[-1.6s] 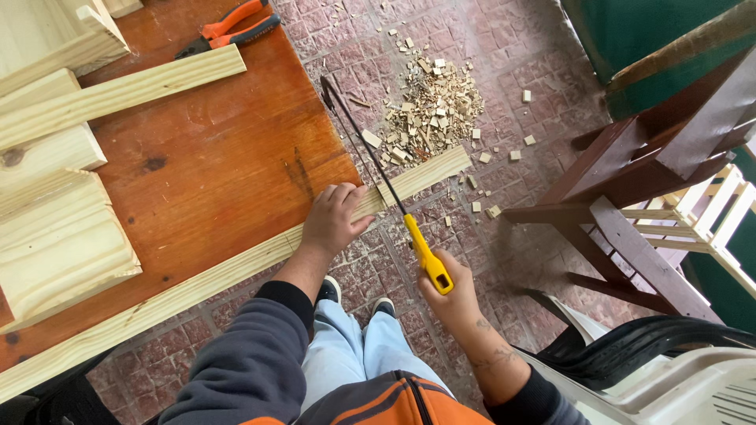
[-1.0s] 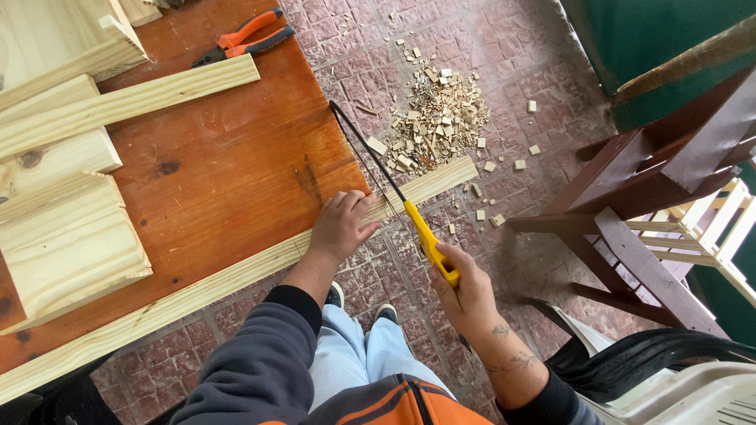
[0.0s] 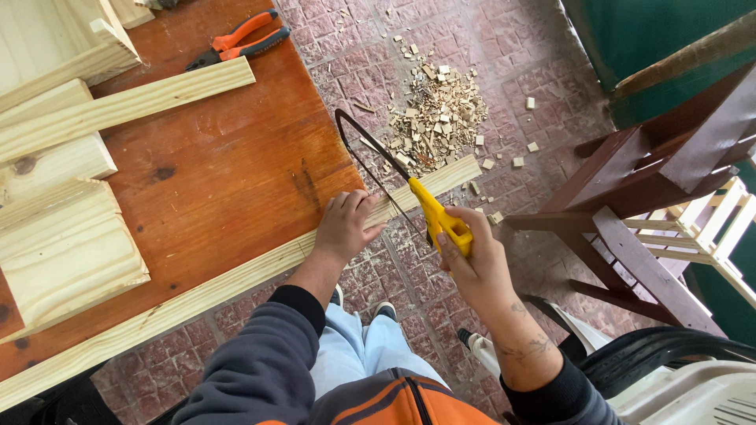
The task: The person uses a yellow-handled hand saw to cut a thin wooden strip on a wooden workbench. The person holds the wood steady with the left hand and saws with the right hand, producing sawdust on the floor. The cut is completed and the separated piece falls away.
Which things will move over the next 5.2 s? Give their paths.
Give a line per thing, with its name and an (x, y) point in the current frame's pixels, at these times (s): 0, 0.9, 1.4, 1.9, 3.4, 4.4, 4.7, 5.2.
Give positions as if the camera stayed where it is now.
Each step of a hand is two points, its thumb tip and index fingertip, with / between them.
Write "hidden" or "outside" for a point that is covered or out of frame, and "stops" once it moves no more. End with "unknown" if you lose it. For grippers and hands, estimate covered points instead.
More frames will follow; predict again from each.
yellow-handled hacksaw: (410, 182) (399, 177) (389, 171) (385, 156) (425, 250) (431, 266) (411, 209) (435, 250)
long thin wooden strip: (230, 281) (229, 284) (228, 284) (229, 287) (254, 276) (245, 279) (255, 273) (270, 269)
right hand: (442, 236)/(448, 209) (429, 227)/(435, 204) (411, 222)/(418, 201) (403, 201)/(410, 184) (437, 311)/(441, 308) (449, 326)/(447, 331) (423, 265)/(419, 272) (450, 307)/(452, 315)

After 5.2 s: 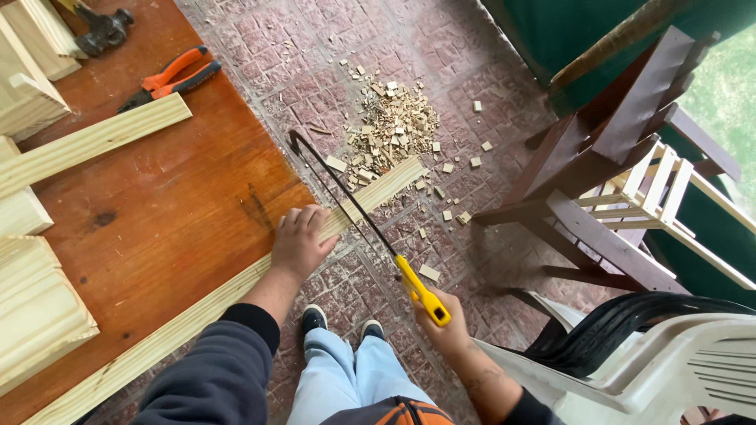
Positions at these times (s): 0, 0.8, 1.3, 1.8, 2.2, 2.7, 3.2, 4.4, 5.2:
yellow-handled hacksaw: (391, 250) (388, 254) (360, 220) (384, 246) (396, 257) (396, 248) (399, 252) (336, 196) (344, 204)
long thin wooden strip: (228, 296) (207, 305) (207, 307) (206, 307) (207, 308) (209, 306) (211, 303) (213, 304) (228, 296)
right hand: (413, 303)/(417, 312) (411, 312)/(413, 318) (385, 278)/(386, 279) (404, 300)/(404, 303) (417, 310)/(417, 315) (422, 305)/(423, 310) (422, 311)/(420, 313) (360, 247)/(363, 249) (374, 258)/(375, 260)

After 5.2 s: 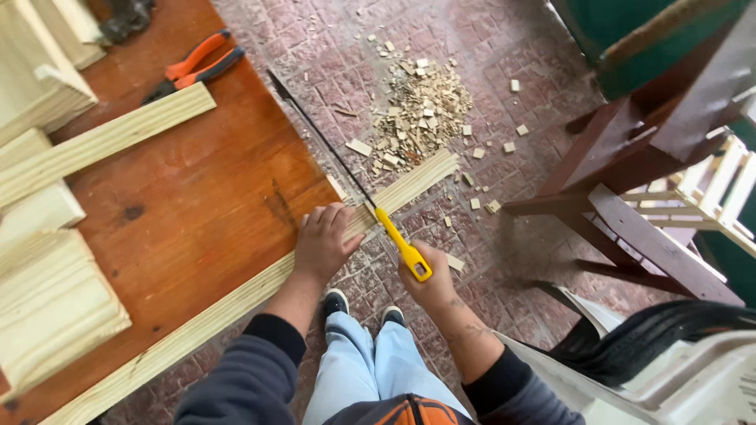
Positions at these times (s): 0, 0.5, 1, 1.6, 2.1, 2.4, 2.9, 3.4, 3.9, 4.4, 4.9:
yellow-handled hacksaw: (371, 202) (364, 196) (372, 206) (367, 195) (416, 244) (398, 223) (343, 159) (343, 161) (369, 182) (393, 200) (392, 237)
long thin wooden strip: (253, 294) (264, 284) (267, 279) (270, 275) (260, 285) (254, 288) (254, 287) (251, 289) (244, 291) (251, 290) (234, 296)
right hand: (401, 260)/(402, 262) (392, 258)/(395, 260) (398, 267)/(401, 257) (395, 258)/(395, 256) (457, 324)/(468, 292) (434, 298)/(453, 294) (351, 200)/(362, 194) (363, 205)/(373, 202) (396, 241)/(403, 233) (422, 260)/(429, 259) (389, 254)/(402, 254)

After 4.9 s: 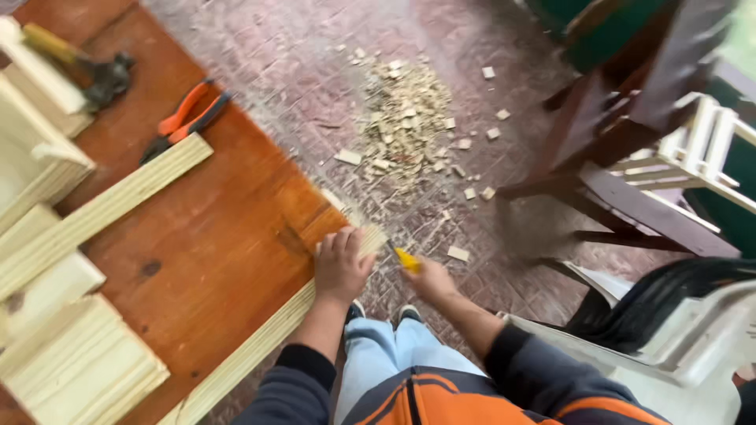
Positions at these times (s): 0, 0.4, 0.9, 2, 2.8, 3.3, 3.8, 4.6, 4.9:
yellow-handled hacksaw: (399, 253) (396, 219) (395, 212) (417, 238) (404, 249) (395, 260) (399, 284) (405, 277) (408, 278)
long thin wooden strip: (262, 342) (255, 358) (247, 360) (257, 346) (274, 333) (267, 338) stops
left hand: (375, 256)/(360, 232) (371, 260)/(354, 236) (387, 242)/(362, 206) (329, 297)/(313, 272) (340, 287)/(326, 261) (337, 287)/(326, 262) (339, 287)/(323, 268) (346, 282)/(332, 254) (344, 282)/(332, 252)
right hand: (400, 271)/(412, 267) (420, 264)/(423, 260) (435, 276)/(437, 269) (465, 315)/(466, 305) (452, 311)/(451, 309) (441, 321)/(444, 321) (426, 342)/(424, 341) (439, 341)/(442, 346) (442, 339)/(443, 345)

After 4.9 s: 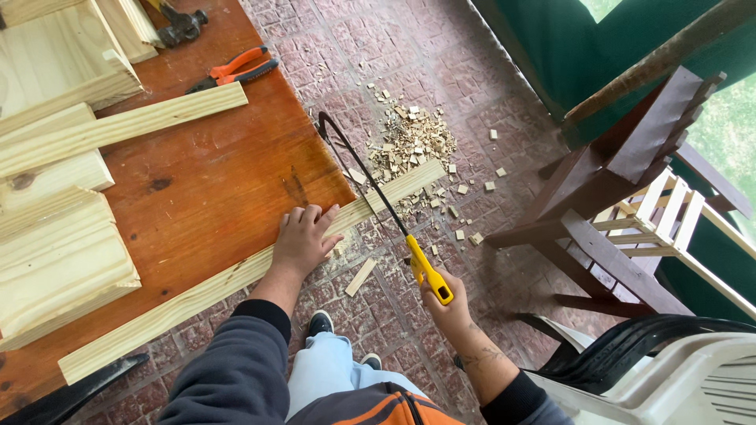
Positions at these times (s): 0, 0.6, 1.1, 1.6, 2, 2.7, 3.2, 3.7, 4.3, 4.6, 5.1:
yellow-handled hacksaw: (400, 227) (378, 188) (376, 189) (396, 207) (403, 231) (392, 222) (387, 215) (377, 195) (377, 196) (399, 241) (402, 231)
right hand: (419, 289)/(419, 294) (396, 248)/(394, 251) (393, 248)/(391, 247) (415, 272)/(412, 274) (418, 293)/(420, 295) (407, 282)/(408, 285) (401, 277)/(400, 275) (395, 257)/(390, 249) (392, 257)/(389, 256) (416, 299)/(415, 295) (418, 296)/(417, 290)

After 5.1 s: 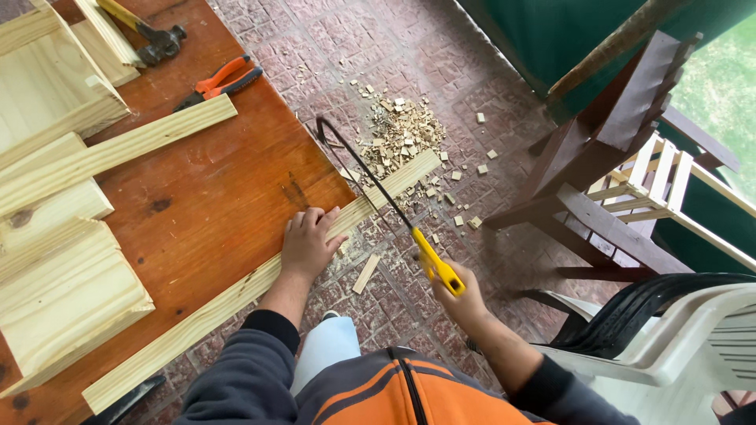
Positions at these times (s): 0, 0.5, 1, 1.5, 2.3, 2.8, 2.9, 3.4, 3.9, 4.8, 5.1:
yellow-handled hacksaw: (408, 223) (400, 217) (406, 221) (411, 234) (381, 192) (411, 229) (411, 233) (386, 180) (358, 150) (404, 196) (359, 154)
long thin wooden strip: (260, 280) (258, 279) (258, 280) (258, 280) (259, 279) (259, 280) (259, 279) (259, 275) (262, 270) (265, 273) (267, 266)
right hand: (430, 284)/(429, 279) (431, 275)/(443, 244) (443, 276)/(445, 250) (429, 287)/(431, 289) (400, 244)/(401, 253) (430, 280)/(431, 292) (434, 284)/(436, 295) (414, 233)/(428, 204) (379, 191)/(386, 171) (446, 253)/(450, 225) (380, 197)/(386, 177)

